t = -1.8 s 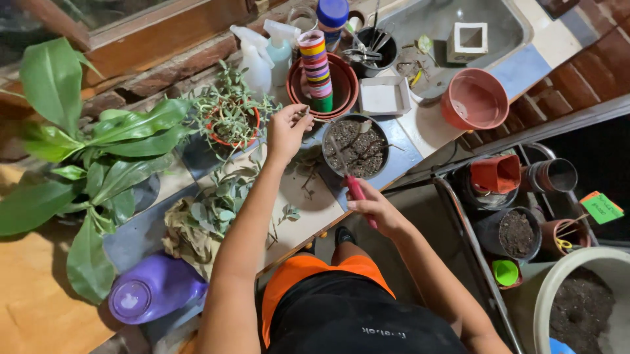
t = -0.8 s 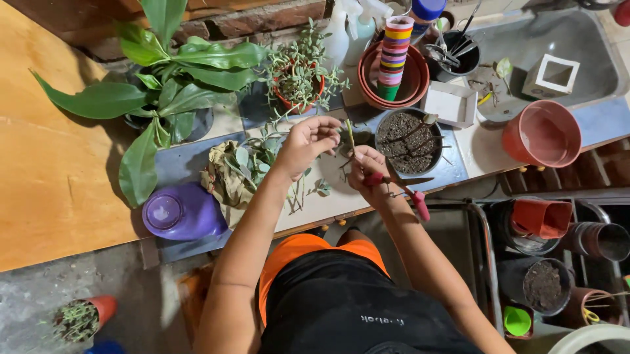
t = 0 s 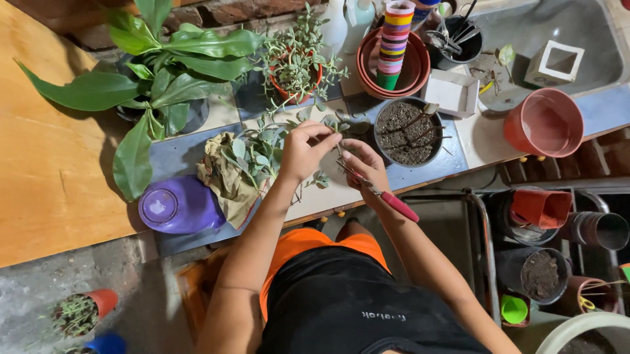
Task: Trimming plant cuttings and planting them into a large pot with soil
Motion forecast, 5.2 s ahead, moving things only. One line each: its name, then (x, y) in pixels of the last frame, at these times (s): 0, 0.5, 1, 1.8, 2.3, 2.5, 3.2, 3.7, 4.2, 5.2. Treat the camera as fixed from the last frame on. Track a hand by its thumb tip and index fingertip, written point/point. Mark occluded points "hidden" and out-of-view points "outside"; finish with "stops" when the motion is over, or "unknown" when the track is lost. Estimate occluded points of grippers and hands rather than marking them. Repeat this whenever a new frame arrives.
red-handled pruning shears: (377, 193) (412, 229) (435, 231) (442, 226) (435, 208) (434, 202) (435, 191) (417, 191) (412, 161) (421, 137)
small succulent cutting: (339, 144) (323, 165) (323, 177) hidden hidden hidden hidden hidden hidden hidden
small cutting with a withered leaf: (430, 108) (430, 108) (430, 108) (430, 108) (430, 108) (430, 108) (430, 108) (432, 111) (441, 108) (445, 110)
left hand: (341, 137)/(335, 133) (326, 166)/(323, 170) (326, 188)/(322, 187) (326, 201)/(323, 204) (384, 170)/(381, 169) (418, 172)/(416, 178) (420, 119)/(417, 100) (432, 121)/(437, 111) (438, 109)/(447, 109) (439, 110)/(447, 109)
right hand: (344, 153)/(342, 145) (390, 189)/(386, 184) (408, 196)/(403, 192) (409, 197)/(404, 199) (449, 199)/(416, 206) (444, 202)/(417, 195) (430, 214)/(416, 198) (405, 205)/(399, 203) (397, 160)/(392, 166) (408, 131)/(406, 144)

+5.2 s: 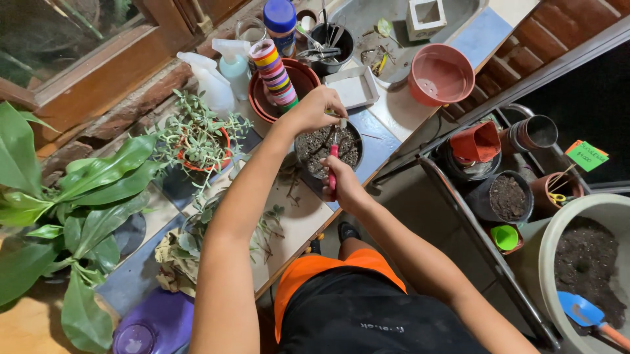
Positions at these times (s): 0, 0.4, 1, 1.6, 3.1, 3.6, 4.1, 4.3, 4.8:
red-handled pruning shears: (334, 157) (333, 156) (335, 161) (332, 152) (344, 220) (337, 230) (339, 216) (340, 226) (292, 227)
small cutting with a withered leaf: (343, 122) (344, 122) (347, 123) (345, 124) (291, 197) (282, 195) (308, 173) (309, 182) hidden
left hand: (340, 122)/(345, 119) (341, 123)/(343, 118) (346, 124)/(346, 121) (344, 123)/(344, 119) (288, 198)/(287, 186) (288, 191)/(282, 191) (290, 180)/(291, 182) (281, 178)/(271, 152) (244, 207)/(243, 206)
right hand: (320, 159)/(326, 169) (319, 165)/(325, 169) (323, 171)/(324, 172) (325, 168)/(324, 174) (299, 195)/(297, 187) (287, 206)/(288, 201) (310, 182)/(312, 180) (311, 194)/(311, 190) (286, 209)/(287, 206)

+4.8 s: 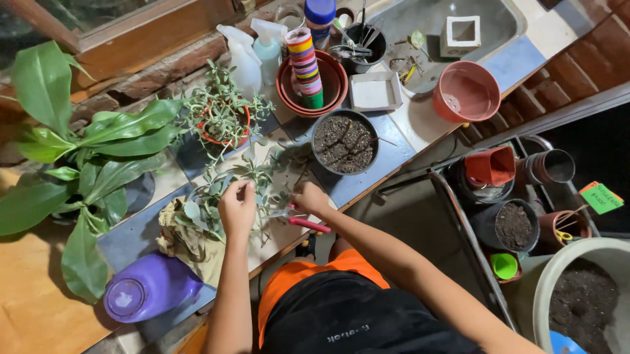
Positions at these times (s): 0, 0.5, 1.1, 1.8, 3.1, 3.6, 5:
red-handled pruning shears: (293, 215) (381, 224) (385, 144) hidden hidden hidden (483, 209)
black plastic pot: (345, 143) (345, 143) (342, 144) (468, 184) outside outside outside
blue trowel with orange handle: (568, 345) (568, 345) (568, 345) (568, 345) outside outside outside
bare plant stems with roots: (345, 144) (345, 144) (343, 147) (474, 192) outside outside outside
left hand: (251, 185)/(250, 184) (295, 166)/(295, 171) (330, 170)/(324, 173) (420, 200)/(411, 195) outside outside (620, 333)/(620, 333)
right hand: (290, 197)/(292, 194) (387, 201)/(374, 223) (387, 152)/(392, 149) (464, 279)/(468, 271) (621, 351)/(619, 348) outside outside

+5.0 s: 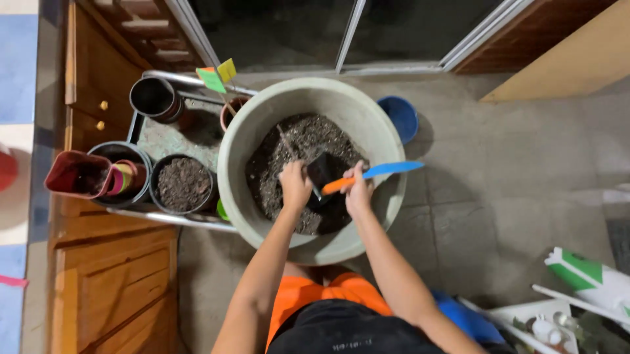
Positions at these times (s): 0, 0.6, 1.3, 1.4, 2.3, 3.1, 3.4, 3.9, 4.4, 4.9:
black plastic pot: (326, 179) (327, 174) (319, 187) (322, 186) (326, 181) (321, 194) (334, 156) (327, 166) (325, 170) (335, 177)
blue trowel with orange handle: (371, 173) (419, 164) (417, 171) (381, 182) (370, 167) (376, 172) (432, 150) (401, 153) (397, 157) (370, 163)
bare plant stems with roots: (289, 144) (294, 145) (291, 160) (293, 160) (286, 161) (280, 162) (298, 136) (293, 144) (293, 143) (300, 144)
left hand: (304, 167)/(307, 166) (306, 158)/(305, 170) (290, 187)/(294, 190) (295, 187)/(294, 186) (304, 175)/(308, 177) (328, 164)/(321, 168) (310, 154)/(313, 163) (299, 169)/(302, 174) (298, 170)/(299, 176) (324, 160)/(319, 170)
right hand: (359, 160)/(352, 172) (412, 146)/(394, 151) (398, 152)/(381, 158) (362, 173)/(358, 181) (341, 165)/(349, 163) (345, 172)/(352, 173) (393, 145)/(403, 142) (366, 136)/(372, 134) (405, 163)/(410, 159) (362, 165)/(361, 169)

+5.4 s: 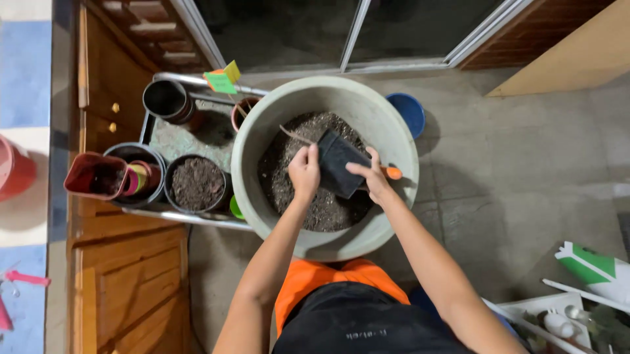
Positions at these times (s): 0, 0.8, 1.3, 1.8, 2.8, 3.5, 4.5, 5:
black plastic pot: (342, 165) (342, 185) (350, 174) (322, 204) (335, 205) stops
bare plant stems with roots: (298, 138) (297, 151) (276, 134) (260, 111) (338, 110) (354, 118) (361, 127) (358, 136)
clump of roots and soil: hidden hidden hidden (291, 143) (324, 152) (323, 146) (321, 143) (318, 149)
left hand: (313, 146)/(315, 161) (311, 149)/(318, 151) (280, 124)/(286, 129) (266, 97)/(272, 102) (317, 119)/(299, 102) (316, 137)/(325, 136) (313, 137)/(323, 145) (300, 136)/(319, 149)
right hand: (343, 163)/(366, 148) (357, 186)/(368, 172) (352, 206)/(387, 146) (336, 220)/(344, 175) (319, 130)/(326, 123) (340, 121)/(345, 122) (335, 131)/(340, 133) (331, 138)/(334, 137)

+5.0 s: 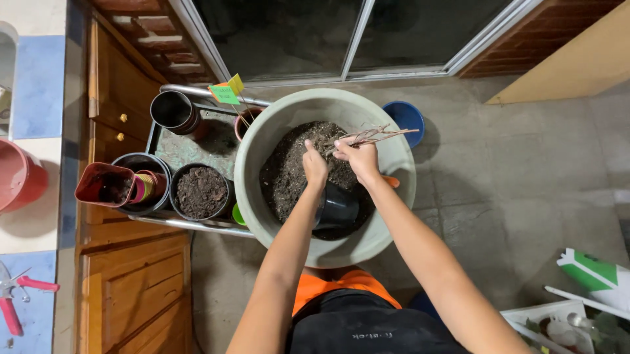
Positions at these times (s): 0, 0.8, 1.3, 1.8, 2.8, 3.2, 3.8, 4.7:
bare plant stems with roots: (362, 139) (363, 153) (378, 134) (410, 149) (394, 166) (382, 176) (392, 85) (324, 114)
clump of roots and soil: (323, 151) (323, 160) (342, 154) (318, 181) (439, 110) hidden hidden hidden
left hand: (305, 140)/(324, 152) (312, 145)/(313, 160) (334, 142)/(332, 147) (302, 146)/(298, 160) (447, 86)/(435, 102) (463, 79)/(458, 81) (367, 114)/(365, 99) (336, 131)/(333, 127)
right hand: (336, 141)/(339, 140) (336, 150)/(339, 151) (362, 137)/(360, 137) (384, 147)/(378, 146) (417, 132)/(405, 123) (396, 148)/(384, 146) (381, 117)/(381, 115) (336, 143)/(333, 138)

